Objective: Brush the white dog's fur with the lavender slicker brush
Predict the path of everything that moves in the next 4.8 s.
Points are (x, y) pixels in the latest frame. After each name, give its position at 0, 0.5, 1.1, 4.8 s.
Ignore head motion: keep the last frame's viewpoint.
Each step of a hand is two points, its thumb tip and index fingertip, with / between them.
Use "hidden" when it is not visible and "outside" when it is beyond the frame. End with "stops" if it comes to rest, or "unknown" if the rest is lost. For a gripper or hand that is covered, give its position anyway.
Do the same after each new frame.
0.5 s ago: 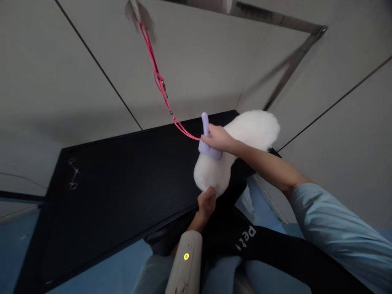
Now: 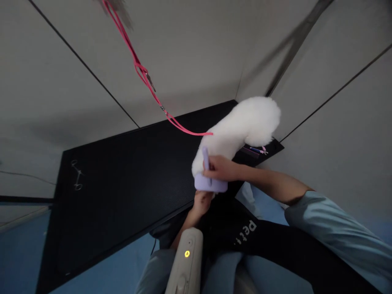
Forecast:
lavender slicker brush: (209, 180) (224, 165) (253, 166) (246, 149)
left hand: (213, 189)/(215, 194) (202, 190)/(201, 192) (197, 178)/(197, 174) unknown
right hand: (207, 162)/(212, 161) (222, 161)/(226, 160) (254, 155)/(255, 158) (243, 153)/(245, 155)

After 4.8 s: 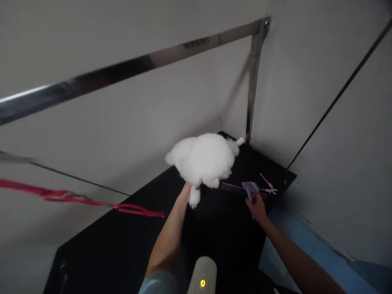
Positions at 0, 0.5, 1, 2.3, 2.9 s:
lavender slicker brush: (250, 190) (206, 203) (171, 267) (150, 266) outside
fluffy white dog: hidden (174, 187) hidden (138, 239) (111, 274)
right hand: (247, 198)/(251, 199) (201, 195)/(203, 199) outside (160, 285)/(159, 277) outside

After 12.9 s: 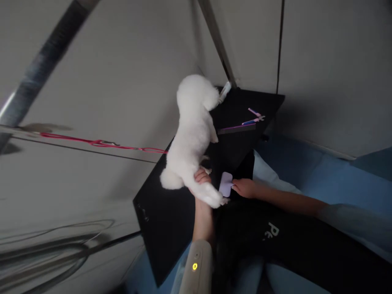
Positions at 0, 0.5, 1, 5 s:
lavender slicker brush: (227, 185) (191, 184) (201, 188) (215, 204)
fluffy white dog: (192, 139) (182, 152) (183, 153) hidden
left hand: (194, 168)/(203, 171) (173, 194)/(183, 188) (171, 195)/(176, 191) unknown
right hand: (231, 186)/(233, 187) (199, 189)/(199, 187) (199, 187)/(201, 188) (222, 216)/(224, 213)

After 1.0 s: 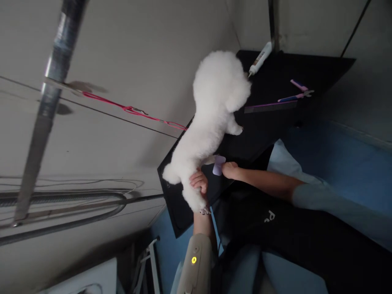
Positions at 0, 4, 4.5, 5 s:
lavender slicker brush: (219, 166) (231, 183) (241, 166) (233, 163)
fluffy white dog: (207, 127) hidden (219, 120) (215, 113)
right hand: (217, 165)/(218, 166) (238, 194)/(240, 192) (240, 180)/(242, 183) (237, 180)/(239, 181)

